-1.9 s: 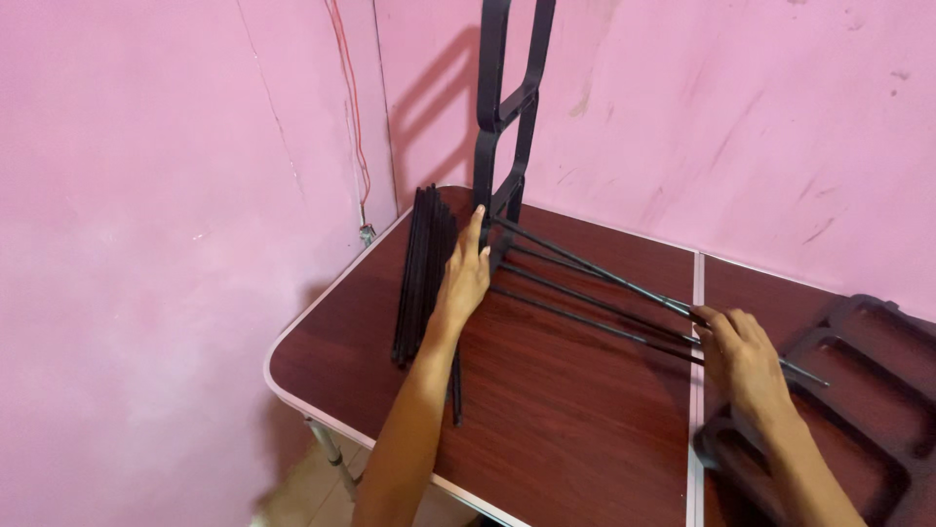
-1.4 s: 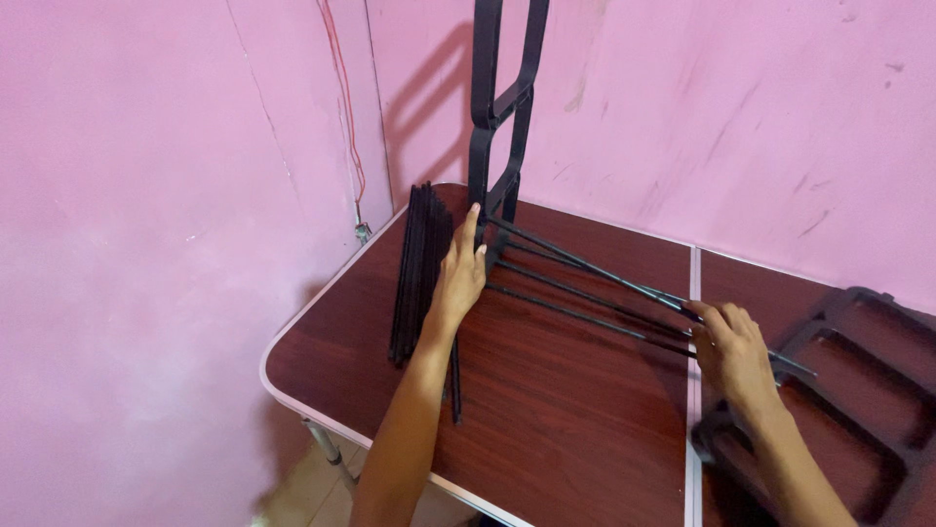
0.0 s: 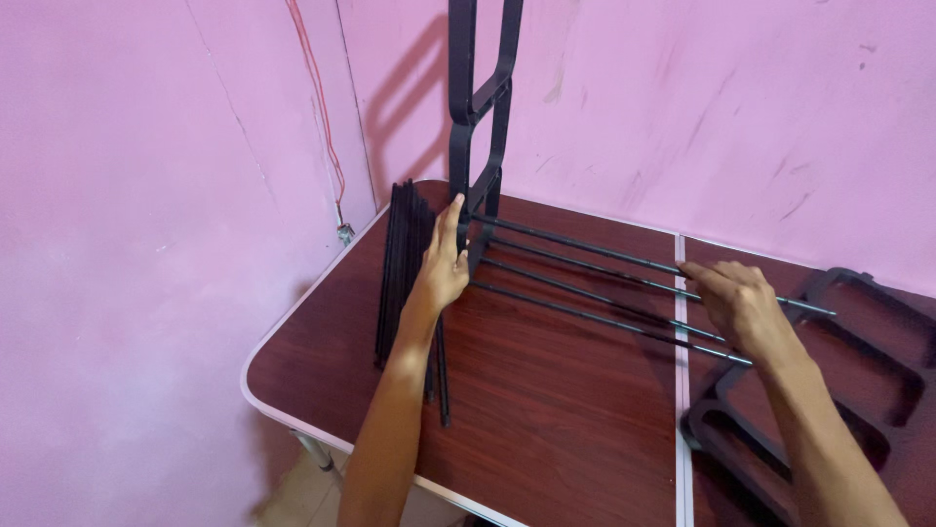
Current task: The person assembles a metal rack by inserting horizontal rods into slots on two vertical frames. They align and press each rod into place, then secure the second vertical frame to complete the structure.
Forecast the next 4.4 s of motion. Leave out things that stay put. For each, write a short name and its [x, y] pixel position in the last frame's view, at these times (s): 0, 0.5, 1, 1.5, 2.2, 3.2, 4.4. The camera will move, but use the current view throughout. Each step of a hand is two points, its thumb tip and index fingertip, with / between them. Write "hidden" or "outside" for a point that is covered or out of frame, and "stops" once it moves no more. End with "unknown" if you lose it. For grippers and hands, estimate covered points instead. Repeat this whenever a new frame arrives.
black metal rod: hidden hidden hidden [459, 331] [590, 380] [757, 374] [757, 210]
left hand: [463, 250]/[457, 193] [469, 252]/[462, 196] [471, 255]/[460, 199] [471, 256]/[461, 202] [483, 241]/[448, 213] [497, 245]/[473, 218] [455, 230]/[458, 178]
right hand: [700, 280]/[682, 263] [671, 295]/[667, 254] [479, 375]/[470, 342] [469, 405]/[472, 386] [722, 460]/[696, 424] [918, 444]/[923, 429] [897, 298]/[899, 298]

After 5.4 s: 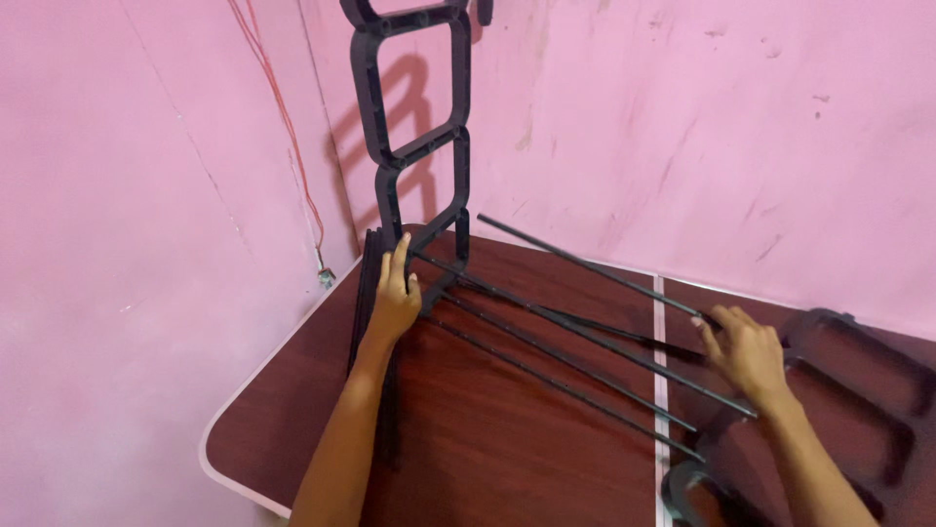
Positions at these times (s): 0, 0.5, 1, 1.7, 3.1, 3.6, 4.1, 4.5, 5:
black metal rod: [622, 281] [595, 273] [598, 277] [599, 262] stops
black metal rod: [592, 325] [592, 325] [592, 325] [592, 325] [581, 323] [590, 309] [586, 307] stops
left hand: [407, 274]/[406, 233] [407, 275]/[405, 236] [416, 270]/[403, 234] [420, 266]/[412, 236] [423, 269]/[413, 241] [427, 272]/[415, 242] [429, 273]/[417, 241] [421, 273]/[423, 243] [420, 277]/[424, 246]
right hand: [692, 322]/[710, 319] [661, 314]/[673, 308] [664, 321]/[674, 311] [667, 301]/[675, 292] [622, 346]/[619, 322] [617, 323]/[624, 325] [617, 321]/[620, 324] [617, 327]/[615, 324] [605, 320]/[605, 319]

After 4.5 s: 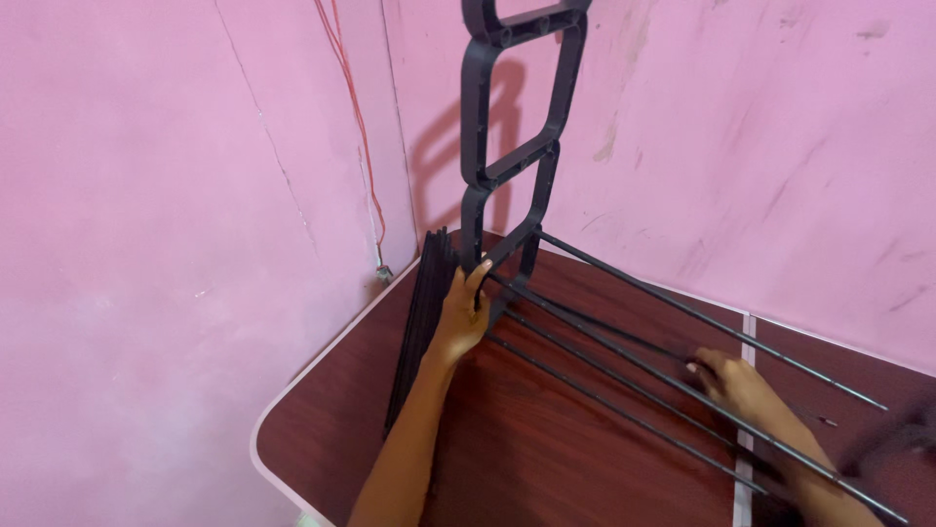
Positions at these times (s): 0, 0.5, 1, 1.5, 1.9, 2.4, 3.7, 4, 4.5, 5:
black metal rod: hidden hidden hidden hidden hidden hidden [401, 405] [400, 437] [531, 436] [664, 310]
left hand: [483, 291]/[488, 260] [481, 296]/[489, 263] [493, 304]/[488, 268] [501, 328]/[484, 279] [446, 377]/[422, 321] [448, 412]/[430, 392] [414, 465]/[393, 478] [413, 498]/[397, 498] outside/[535, 522] [480, 341]/[447, 287]
right hand: [696, 373]/[694, 368] [682, 361]/[680, 359] [707, 413]/[726, 388] [776, 474]/[791, 450] [771, 490]/[801, 454] [779, 496]/[806, 466] [799, 510]/[810, 490] outside [513, 416]/[530, 329] [665, 342]/[660, 305]

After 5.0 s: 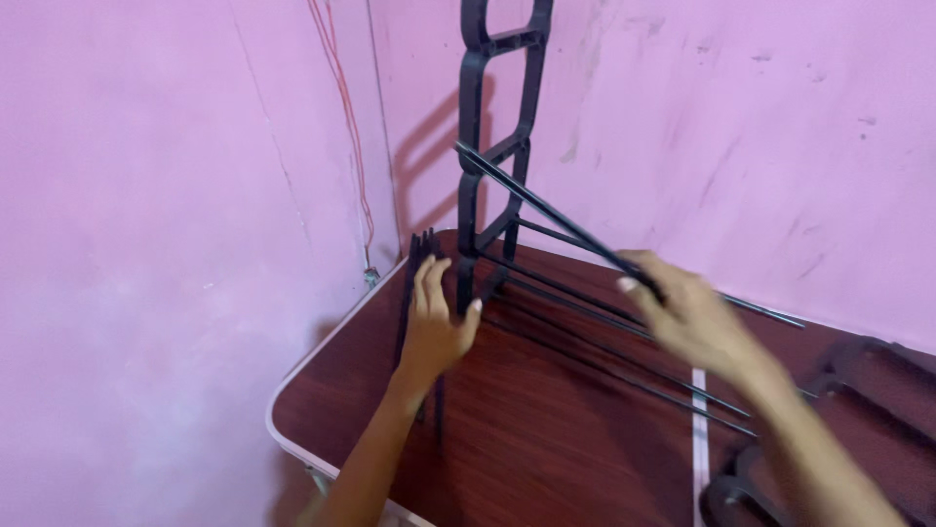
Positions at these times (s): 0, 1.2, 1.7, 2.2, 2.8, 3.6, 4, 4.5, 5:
black metal rod: [622, 265] [678, 280] [681, 275] [674, 284] [668, 296] [662, 311] [656, 308] stops
left hand: [476, 304]/[447, 260] [472, 290]/[483, 245] [471, 294]/[487, 247] [472, 294]/[487, 249] [469, 298]/[484, 252] [474, 296]/[487, 253] [478, 301]/[483, 254] [490, 301]/[485, 254] [678, 430]/[693, 402]
right hand: [623, 288]/[619, 264] [629, 267]/[632, 265] [632, 265]/[639, 264] [622, 273]/[632, 274] [620, 274]/[632, 300] [597, 291]/[599, 275] [603, 287]/[610, 263] [802, 297]/[843, 279] [823, 485]/[847, 452]

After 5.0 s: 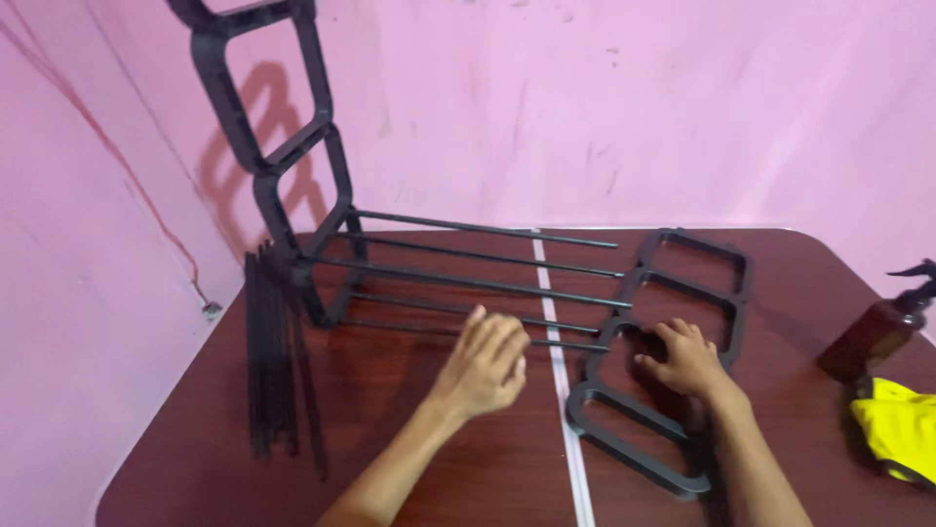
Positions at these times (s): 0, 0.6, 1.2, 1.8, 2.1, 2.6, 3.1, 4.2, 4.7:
black plastic side frame: [665, 344] [665, 344] [688, 332] [719, 299] [727, 262] [778, 158] [725, 162] [676, 164] [712, 168]
left hand: [523, 361]/[526, 333] [565, 375]/[564, 334] [566, 371]/[567, 331] [559, 371]/[560, 331] [561, 371]/[563, 332] [605, 382]/[599, 336] [600, 314]/[587, 294] [583, 364]/[584, 346] [582, 354]/[589, 344]
right hand: [641, 359]/[650, 327] [697, 343]/[692, 325] [605, 354]/[607, 336] [682, 317]/[681, 304] [738, 317]/[739, 292] [711, 324]/[736, 314] [684, 333]/[706, 326] [663, 317]/[679, 294] [657, 317]/[659, 302]

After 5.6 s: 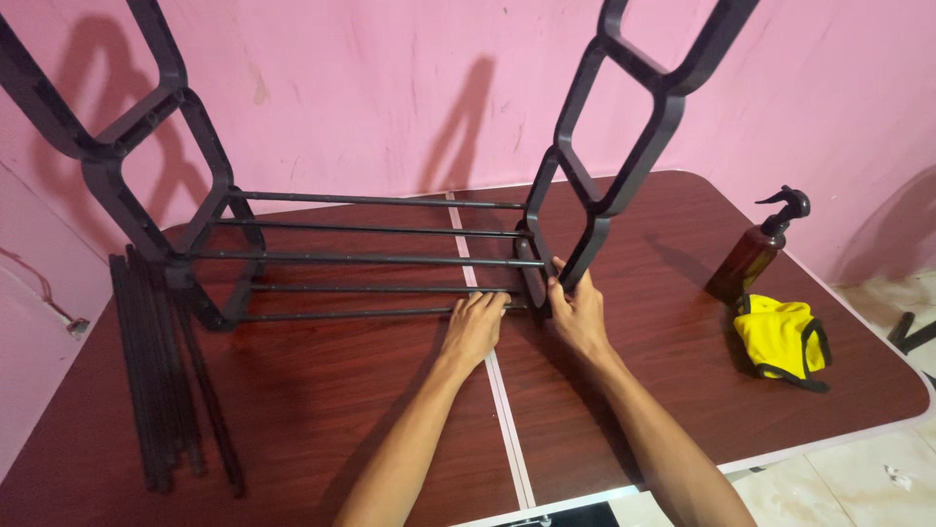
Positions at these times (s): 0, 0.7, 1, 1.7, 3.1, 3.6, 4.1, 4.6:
black plastic side frame: [619, 117] [636, 119] [633, 115] [657, 119] [653, 122] [661, 115] [713, 106] [704, 215]
left hand: [500, 311]/[505, 301] [490, 271]/[494, 253] [487, 263]/[494, 254] [488, 256]/[493, 242] [482, 265]/[493, 236] [486, 260]/[494, 254] [552, 304]/[544, 273] [661, 385]/[701, 323]
right hand: [552, 278]/[559, 260] [569, 276]/[572, 260] [570, 274]/[571, 260] [605, 267]/[605, 265] [613, 263]/[615, 263] [623, 262]/[624, 260] [733, 230]/[729, 238] [778, 225]/[761, 241]

